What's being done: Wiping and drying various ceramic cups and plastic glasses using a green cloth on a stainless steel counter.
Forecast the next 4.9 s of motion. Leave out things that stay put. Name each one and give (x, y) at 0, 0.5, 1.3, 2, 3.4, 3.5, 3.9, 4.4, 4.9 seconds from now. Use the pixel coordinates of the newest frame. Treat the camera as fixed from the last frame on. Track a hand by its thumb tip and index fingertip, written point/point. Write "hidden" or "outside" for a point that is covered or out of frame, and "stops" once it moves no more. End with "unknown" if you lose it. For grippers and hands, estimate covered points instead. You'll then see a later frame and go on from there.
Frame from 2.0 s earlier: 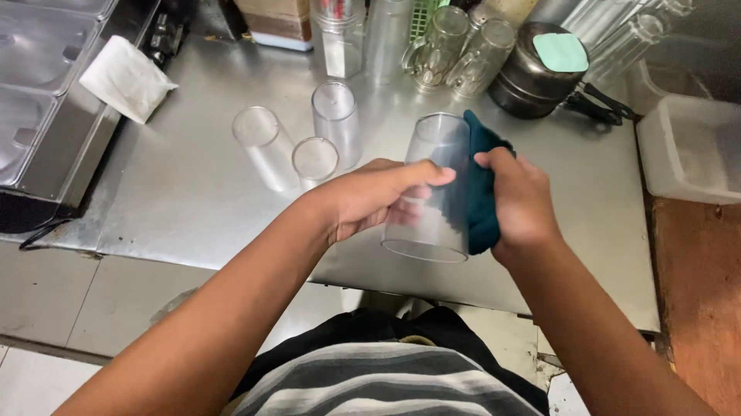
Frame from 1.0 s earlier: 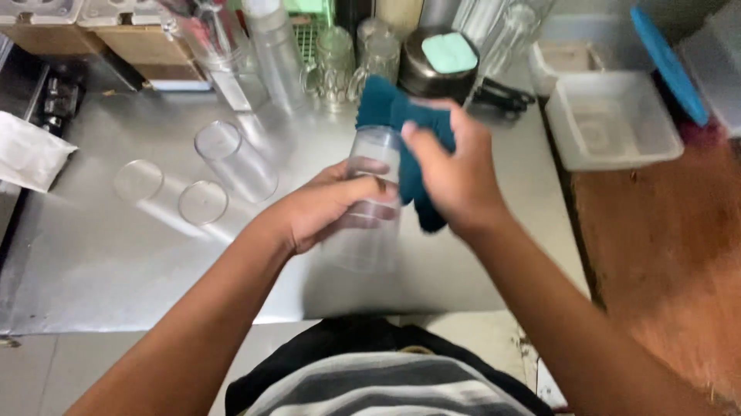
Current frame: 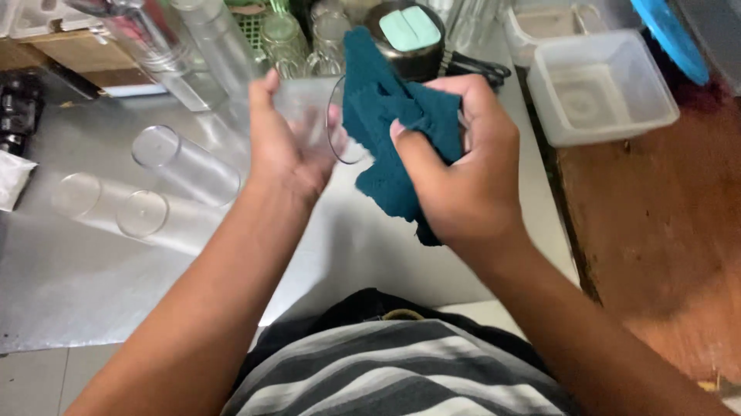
dark green cloth: (391, 133) (370, 188) (399, 252) (339, 259) (347, 237) (351, 243) (350, 248) (344, 251) (350, 241)
clear bluish plastic glass: (315, 119) (330, 137) (278, 184) (277, 180) (190, 175) stops
clear bluish plastic glass: (185, 165) (185, 165) (185, 165) (185, 165) (153, 116) (194, 131) (183, 162) stops
clear plastic glass: (166, 223) (166, 223) (166, 223) (166, 223) (166, 223) (166, 223) (137, 196) (84, 145) (210, 131)
left hand: (271, 68)/(291, 85) (308, 104)/(345, 124) (306, 191)/(256, 160) (289, 214)/(253, 206) (242, 118)/(183, 50) (264, 142)/(220, 76) (238, 269)/(217, 195) (94, 126)/(79, 102) (252, 140)/(202, 76)
right hand: (397, 133)/(410, 100) (364, 154)/(351, 158) (398, 228)/(393, 222) (342, 220)/(338, 233) (356, 215)/(356, 215) (359, 219)/(359, 218) (353, 224)/(352, 222) (346, 226)/(346, 223) (353, 216)/(350, 215)

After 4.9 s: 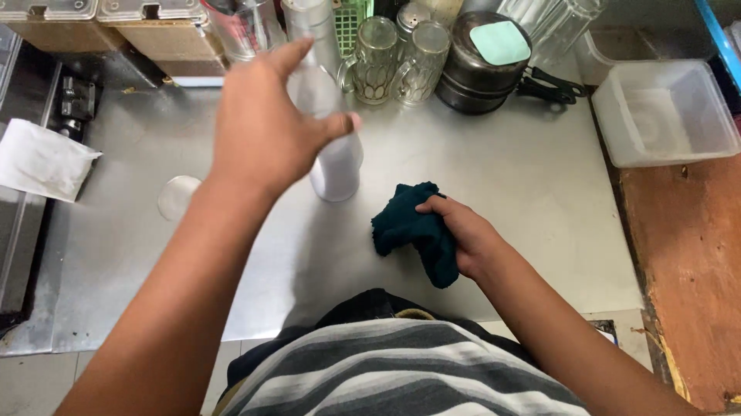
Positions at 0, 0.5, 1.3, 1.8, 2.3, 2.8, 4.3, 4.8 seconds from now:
dark green cloth: (415, 229) (401, 227) (413, 228) (388, 199) (341, 210) (415, 182) (431, 214) (460, 142)
clear bluish plastic glass: (336, 171) (336, 171) (336, 171) (341, 154) (283, 153) (275, 153) stops
clear bluish plastic glass: (336, 154) (336, 154) (336, 154) (341, 141) (274, 136) (267, 137) stops
clear plastic glass: (322, 110) (323, 124) (323, 124) (340, 127) (264, 121) (258, 120) stops
clear plastic glass: (181, 200) (204, 187) (262, 49) (338, 103) (253, 97) stops
clear plastic glass: (310, 25) (310, 25) (310, 25) (310, 25) (310, 25) (310, 25) (351, 37) (468, 83)
left hand: (351, 121)/(306, 48) (247, 196)/(174, 146) (315, 52)/outside (365, 171)/(314, 118) (303, 161)/(239, 168) (384, 69)/(313, 93) (380, 50)/(293, 32) (368, 36)/(435, 41)
right hand: (421, 204)/(414, 202) (405, 204)/(399, 204) (421, 204)/(413, 204) (391, 173)/(380, 149) (336, 193)/(317, 168) (421, 154)/(413, 157) (434, 175)/(419, 177) (455, 159)/(458, 108)

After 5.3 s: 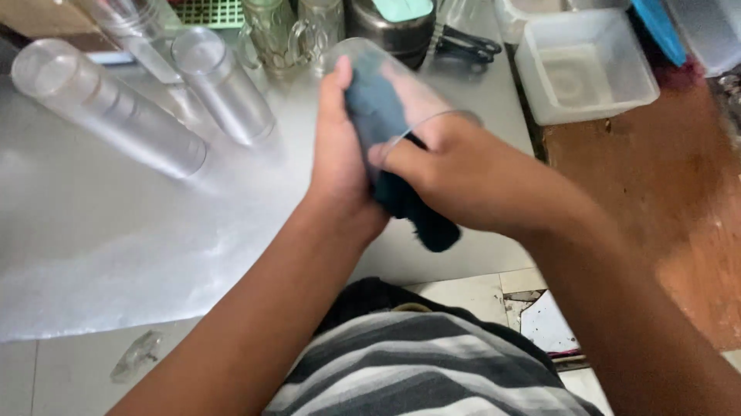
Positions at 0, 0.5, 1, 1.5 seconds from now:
dark green cloth: (388, 150) (372, 147) (360, 92) (353, 92)
clear plastic glass: (394, 110) (366, 108) (372, 91) (361, 91)
left hand: (333, 61)/(400, 71) (298, 66)/(376, 67) (297, 52)/(373, 59) (323, 52)/(363, 71)
right hand: (381, 161)/(390, 159) (400, 210)/(358, 106) (382, 87)/(355, 75) (380, 89)/(354, 75)

